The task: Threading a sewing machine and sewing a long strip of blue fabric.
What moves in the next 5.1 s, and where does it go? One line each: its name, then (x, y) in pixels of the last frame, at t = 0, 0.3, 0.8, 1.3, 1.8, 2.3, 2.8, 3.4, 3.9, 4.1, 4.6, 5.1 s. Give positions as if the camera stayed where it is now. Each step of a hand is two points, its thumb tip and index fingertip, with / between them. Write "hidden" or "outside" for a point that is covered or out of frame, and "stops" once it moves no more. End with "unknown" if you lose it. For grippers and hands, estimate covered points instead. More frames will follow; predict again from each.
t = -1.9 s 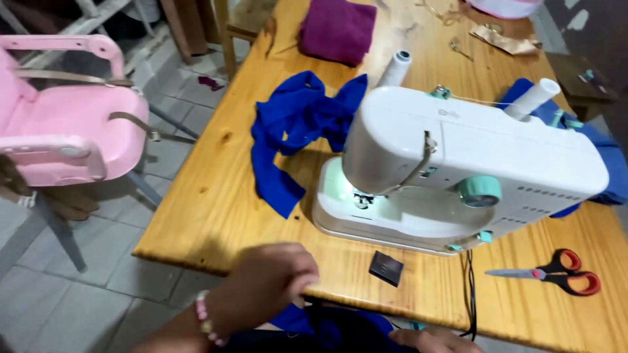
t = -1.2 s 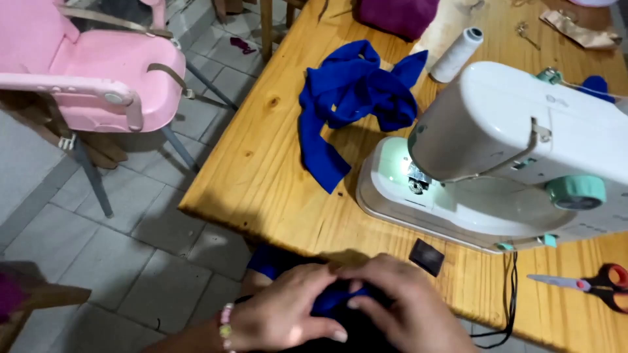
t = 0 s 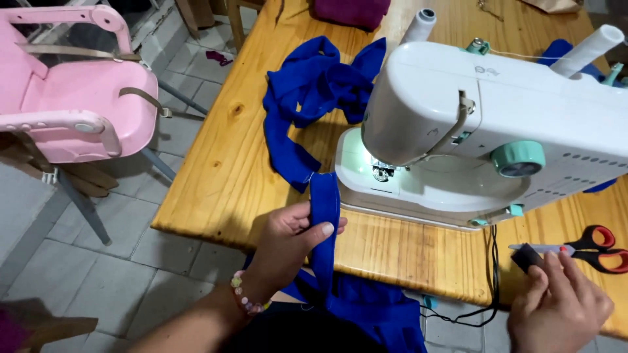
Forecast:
long blue fabric strip: (325, 263) (335, 248) (348, 203) (360, 190) (351, 192) (353, 203) (365, 205) (374, 206) (380, 201) (378, 202) stops
left hand: (332, 226)/(340, 211) (346, 216)/(350, 200) (357, 129)/(355, 115) (361, 80)/(335, 76) (360, 60)/(348, 49) (364, 172)/(358, 153) (383, 176)/(376, 149) (392, 171)/(382, 127) (407, 160)/(391, 102) (406, 165)/(390, 102) (401, 167)/(386, 104) (349, 159)/(343, 167)
right hand: (543, 266)/(551, 252) (340, 255)/(332, 240) (344, 231)/(340, 226) (359, 235)/(340, 225) (354, 255)/(333, 246) (346, 270)/(331, 256) (440, 160)/(429, 157) (432, 152)/(437, 145) (433, 145)/(436, 140) (435, 145)/(436, 143) (436, 138)/(430, 144) (423, 217)/(415, 212)

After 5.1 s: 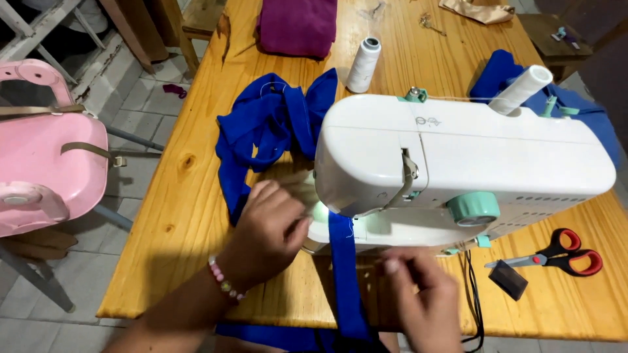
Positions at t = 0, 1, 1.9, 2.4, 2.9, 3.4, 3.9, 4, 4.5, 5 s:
long blue fabric strip: (343, 255) (340, 267) (336, 267) (336, 269) (338, 259) (329, 249) (323, 250) (322, 250) (333, 257) (338, 255)
left hand: (306, 215)/(301, 224) (334, 301)/(318, 321) (345, 311)/(328, 324) (343, 310)/(346, 295) (298, 284)/(312, 279) (331, 250)/(335, 220) (326, 249)/(329, 223) (325, 253)/(328, 224) (327, 256)/(336, 225) (311, 211)/(290, 228)
right hand: (392, 263)/(384, 258) (341, 329)/(346, 328) (342, 337)/(350, 333) (365, 297)/(347, 275) (338, 278)/(322, 278) (320, 294)/(324, 289) (312, 292)/(319, 296) (313, 293)/(319, 296) (329, 293)/(325, 303) (335, 296)/(321, 301)

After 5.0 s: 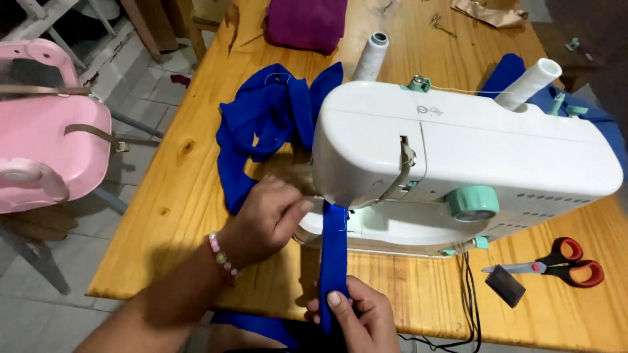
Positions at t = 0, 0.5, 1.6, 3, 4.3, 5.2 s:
left hand: (309, 202)/(287, 219) (322, 183)/(324, 189) (331, 166)/(324, 179) (321, 164)/(321, 173) (321, 160)/(325, 161) (336, 151)/(326, 156)

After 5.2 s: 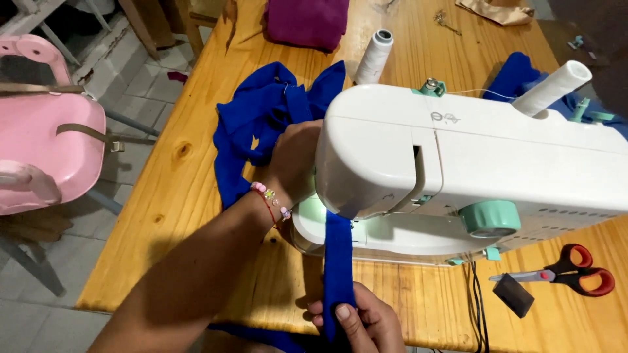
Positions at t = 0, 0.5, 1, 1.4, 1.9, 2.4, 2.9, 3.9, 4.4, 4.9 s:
long blue fabric strip: (339, 255) (341, 261) (332, 278) (326, 272) (337, 257) (332, 280) (319, 282) (343, 264) (338, 266) (334, 261)
left hand: (339, 153)/(328, 159) (312, 246)/(331, 235) (326, 253)/(340, 250) (317, 254)/(321, 264) (325, 265)/(337, 274) (353, 287)/(331, 286) (337, 264)/(320, 272) (356, 327)/(343, 305) (330, 320)/(326, 323) (296, 316)/(316, 307)
right hand: (337, 303)/(316, 296) (348, 328)/(328, 304) outside/(297, 342) outside outside (347, 335)/(338, 336) (349, 268)/(337, 261) (364, 288)/(333, 288) (362, 277)/(349, 317) (338, 286)/(336, 301)

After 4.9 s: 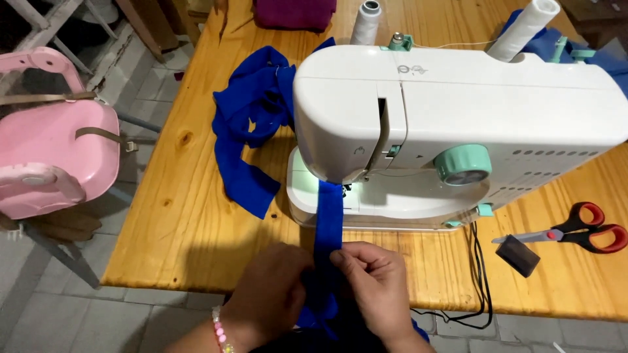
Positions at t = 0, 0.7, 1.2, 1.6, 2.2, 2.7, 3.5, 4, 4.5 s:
left hand: (294, 283)/(312, 273) (320, 240)/(316, 239) (314, 144)/(313, 154) (317, 145)/(315, 156) (318, 150)/(313, 162) (327, 142)/(317, 155) (323, 137)/(318, 145) (321, 138)/(316, 142) (279, 169)/(283, 180)
right hand: (334, 253)/(333, 267) (328, 257)/(333, 280) (327, 263)/(329, 274) (327, 263)/(331, 273) (327, 261)/(330, 272) (327, 259)/(332, 272) (329, 259)/(332, 270) (329, 259)/(338, 275) (329, 270)/(331, 278)

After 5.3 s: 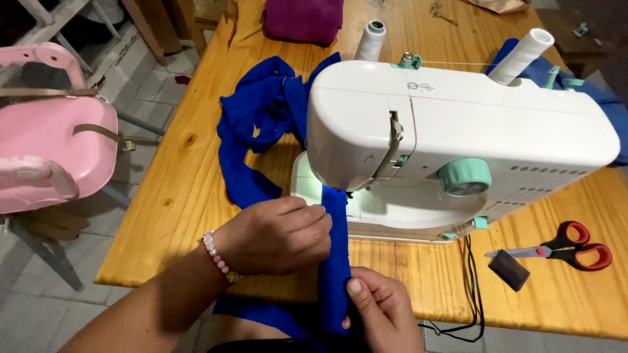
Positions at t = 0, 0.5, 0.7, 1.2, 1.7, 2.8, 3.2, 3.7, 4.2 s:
long blue fabric strip: (336, 245) (335, 246) (339, 245) (331, 249) (329, 227) (329, 235) stops
left hand: (327, 229)/(306, 245) (328, 233)/(319, 239) (331, 227)/(311, 245) (334, 226)/(331, 220) (303, 195)/(306, 198) (311, 149)/(308, 159) (311, 143)/(304, 153) (306, 127)/(301, 147) (312, 131)/(314, 150)
right hand: (351, 280)/(328, 289) (342, 278)/(333, 295) (369, 270)/(347, 255) (341, 239)/(336, 226) (338, 229)/(334, 223) (338, 229)/(334, 221) (342, 228)/(334, 218) (342, 223)/(336, 213) (348, 225)/(336, 211)

